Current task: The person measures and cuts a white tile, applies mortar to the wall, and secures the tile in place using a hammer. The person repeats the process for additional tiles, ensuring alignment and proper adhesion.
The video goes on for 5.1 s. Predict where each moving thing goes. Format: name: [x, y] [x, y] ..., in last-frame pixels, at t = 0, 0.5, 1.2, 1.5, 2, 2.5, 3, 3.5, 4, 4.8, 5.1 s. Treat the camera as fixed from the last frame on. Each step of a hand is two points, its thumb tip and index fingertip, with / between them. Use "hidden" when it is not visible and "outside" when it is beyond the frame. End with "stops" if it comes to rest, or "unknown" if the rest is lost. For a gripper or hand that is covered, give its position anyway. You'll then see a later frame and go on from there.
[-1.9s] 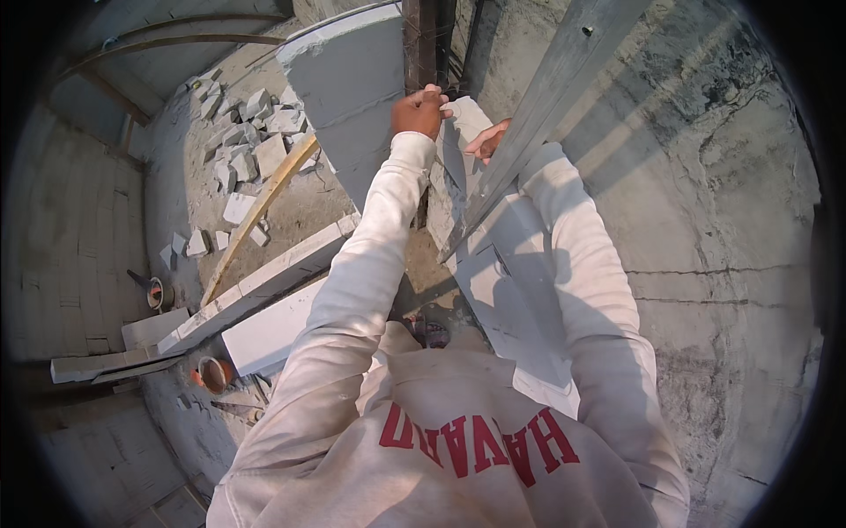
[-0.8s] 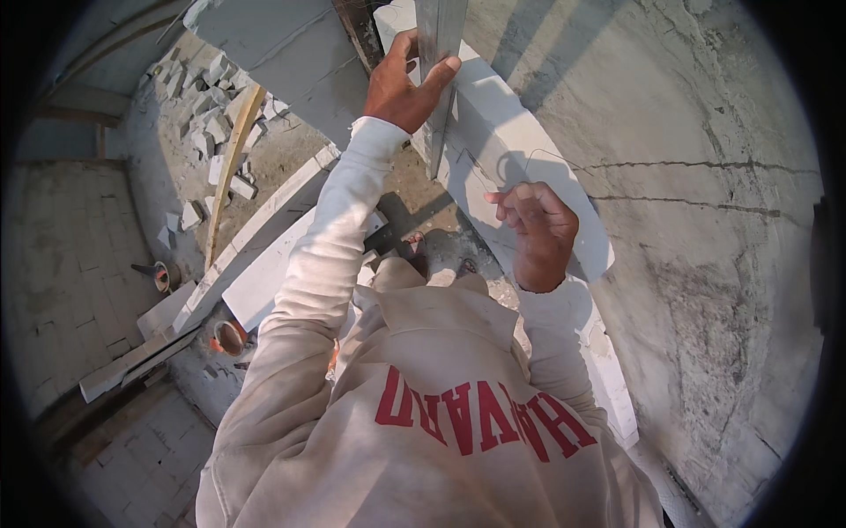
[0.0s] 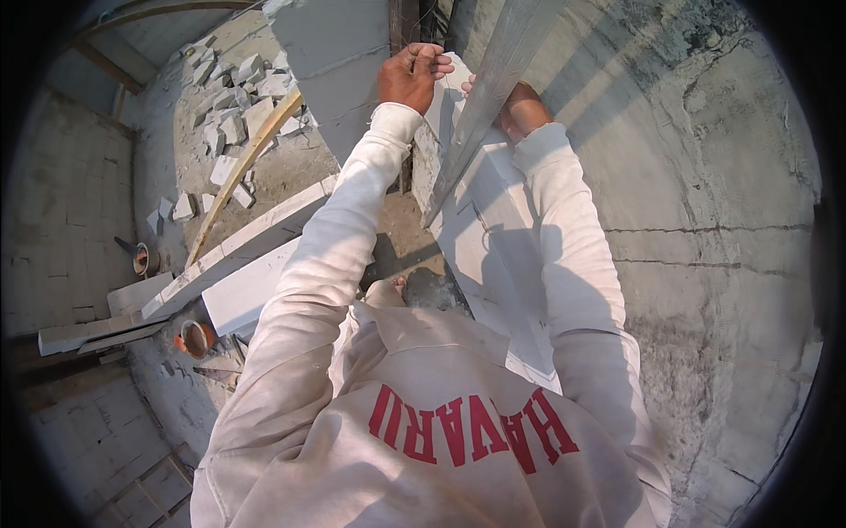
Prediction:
thin string line: [452, 77] [463, 95] [497, 204] [347, 205] [366, 55] [447, 183] [466, 202] [457, 230] [450, 229] [457, 276] [456, 289]
left hand: [430, 46]/[441, 52] [445, 75]/[430, 57] [425, 115]/[424, 88] [400, 202]/[409, 191] [310, 35]/[330, 40] [306, 30]/[319, 29] [315, 30]/[328, 28] [297, 79]/[300, 72] [297, 87]/[304, 84] [261, 150]/[275, 155] [269, 184]/[284, 187]
right hand: [486, 76]/[473, 81] [501, 95]/[489, 88] [507, 244]/[493, 236] [378, 239]/[371, 215] [513, 281]/[520, 264] [549, 336]/[563, 333] [586, 373]/[582, 377] [573, 361]/[570, 367] [566, 360]/[566, 359] [573, 375]/[574, 373] [580, 375]/[577, 376]

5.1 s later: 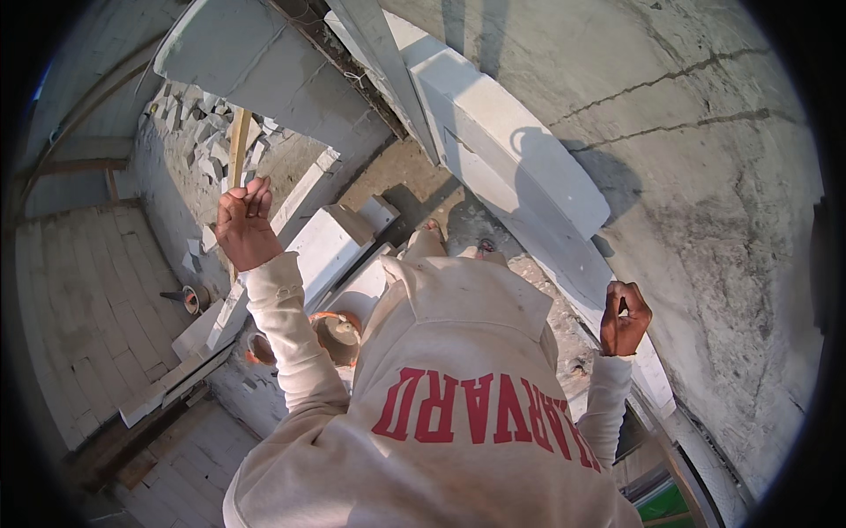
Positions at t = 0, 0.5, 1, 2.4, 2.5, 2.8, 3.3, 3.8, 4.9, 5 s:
thin string line: [430, 227] [476, 237] [459, 165] [347, 89] [347, 94] [342, 131] outside [424, 8] [412, 33] [426, 12]
left hand: [227, 197]/[241, 194] [319, 229]/[340, 230] [472, 216]/[479, 194] [342, 105]/[357, 113] [356, 106]/[369, 116] [350, 105]/[374, 99] [450, 16]/[474, 34] outside/[400, 10] [356, 31]/[381, 27] [383, 11]/[408, 12]
right hand: [617, 289]/[612, 290] [608, 285]/[613, 269] [439, 127]/[432, 131] [336, 85]/[344, 61] [330, 89]/[335, 63] [320, 175]/[315, 153] outside outside/[469, 0] [471, 22]/[460, 31] [462, 1]/[456, 8]

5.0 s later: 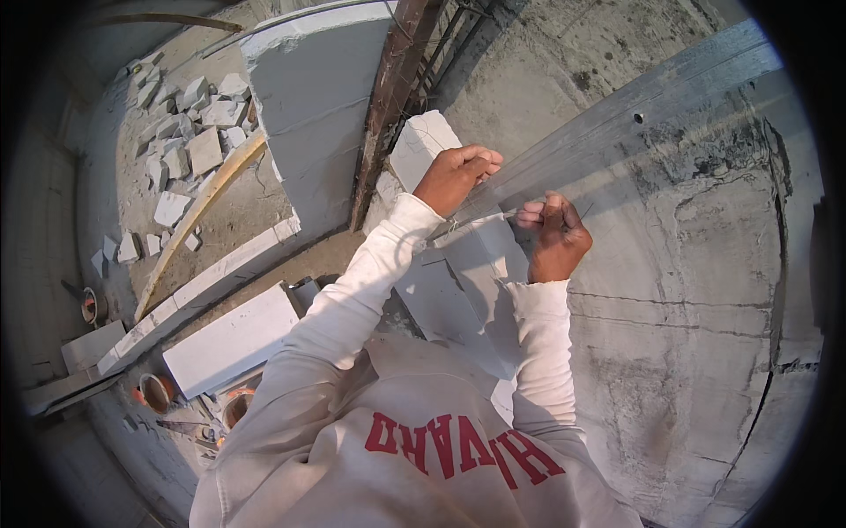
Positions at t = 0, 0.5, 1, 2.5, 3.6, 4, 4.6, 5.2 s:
thin string line: [518, 187] [515, 175] [505, 256] [524, 527] [575, 525] [582, 522] [588, 523] outside
left hand: [487, 165]/[498, 173] [505, 173]/[511, 185] [467, 187]/[463, 192] [533, 514]/[530, 511] [578, 518]/[577, 516] [585, 517]/[582, 519] [589, 521]/[589, 519] outside
right hand: [553, 198]/[539, 195] [523, 166]/[513, 171] [534, 316]/[527, 309] outside outside [584, 525]/[581, 522] outside/[583, 527] [572, 527]/[568, 524]

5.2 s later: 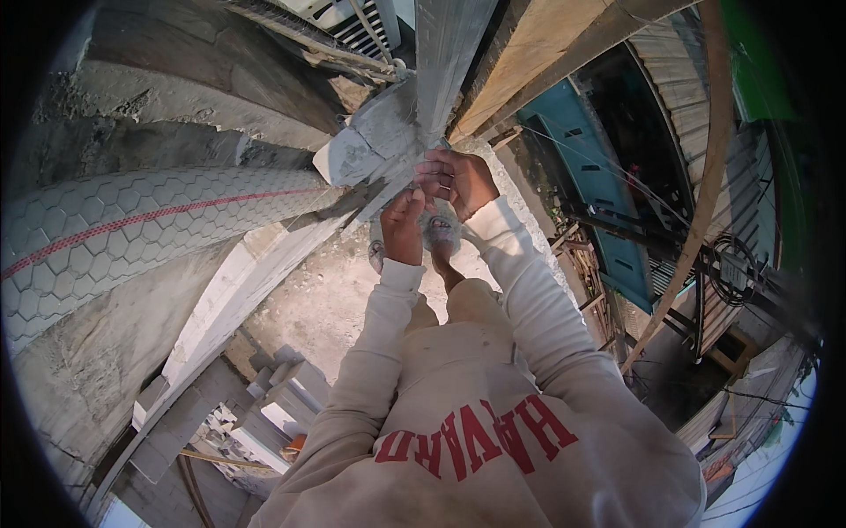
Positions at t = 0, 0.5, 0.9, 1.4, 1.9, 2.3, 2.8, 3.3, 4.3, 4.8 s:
thin string line: [420, 187] [449, 136] [448, 119] [446, 148] [468, 173] [446, 109] [350, 121] [325, 257] [315, 282] [321, 290]
left hand: [411, 189]/[421, 193] [475, 234]/[483, 220] [412, 131]/[414, 131] [427, 128]/[428, 127] [447, 198]/[453, 206] [405, 168]/[416, 169] [398, 174]/[411, 171] [317, 284]/[325, 281] [309, 312]/[316, 309] [310, 312]/[328, 329]
right hand: [445, 149]/[433, 157] [483, 142]/[478, 147] [484, 114]/[479, 115] [476, 162]/[468, 160] [493, 143]/[488, 144] [509, 61]/[496, 61] [546, 65]/[543, 73] [556, 72]/[546, 67] [531, 128]/[529, 119] [519, 146]/[515, 140]

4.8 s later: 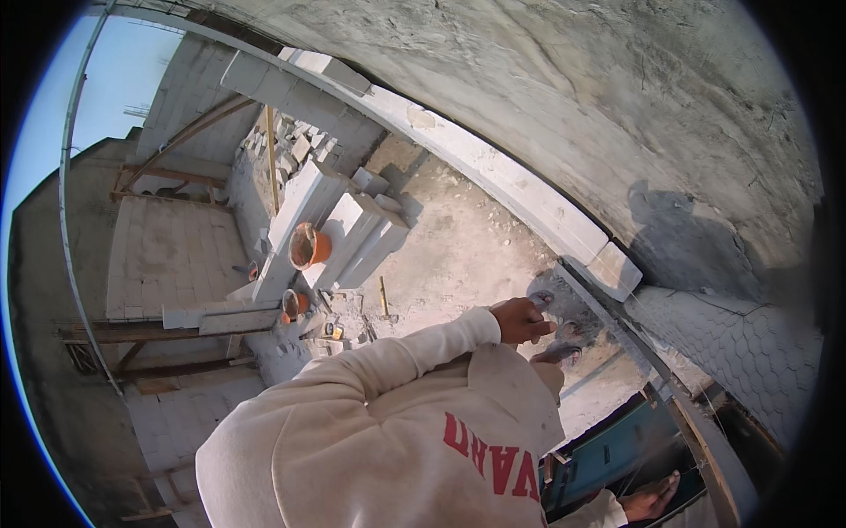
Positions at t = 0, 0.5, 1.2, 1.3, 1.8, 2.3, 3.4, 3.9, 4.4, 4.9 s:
thin string line: [568, 330] [660, 380] [684, 416] [682, 419] [679, 425] [712, 431] [719, 449] [719, 405] [694, 446] [682, 464]
left hand: [552, 327]/[530, 340] [597, 358]/[590, 360] [632, 398]/[622, 396] [634, 404]/[625, 402] [646, 416]/[637, 409] [698, 450]/[709, 438] [721, 456]/[729, 451] unknown
right hand: [674, 479]/[676, 472] [674, 478]/[674, 473] [707, 475]/[713, 470] [707, 473]/[713, 469] [697, 478]/[700, 475] [675, 481]/[676, 474] [658, 473]/[661, 464] stops

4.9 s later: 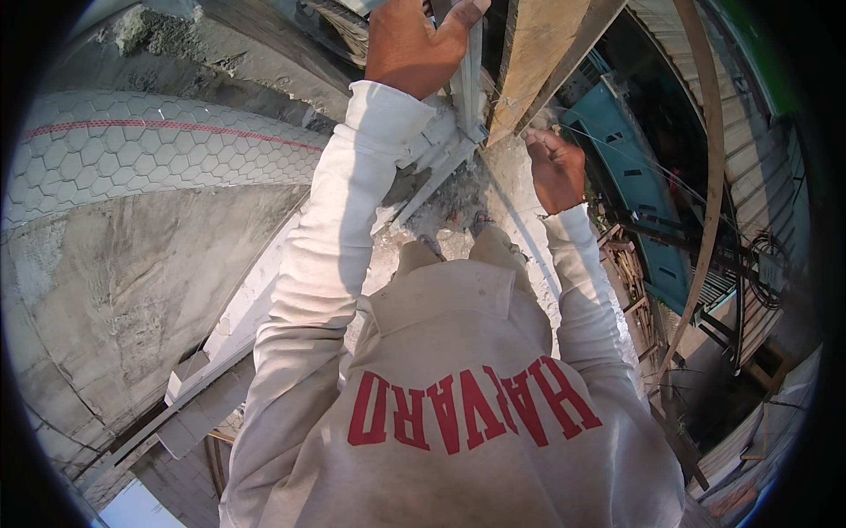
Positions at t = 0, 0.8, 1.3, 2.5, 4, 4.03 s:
thin string line: [516, 112] [516, 122] [465, 134] [431, 29] [449, 47] [449, 47]
left hand: [485, 2]/outside outside [458, 116]/[455, 123] [431, 11]/[432, 5] [434, 46]/[439, 42] [438, 45]/[443, 40]
right hand: [530, 139]/[522, 138] [531, 141]/[525, 139] [469, 141]/[459, 143] [457, 40]/[450, 41] [477, 32]/[453, 33] [475, 29]/[451, 30]

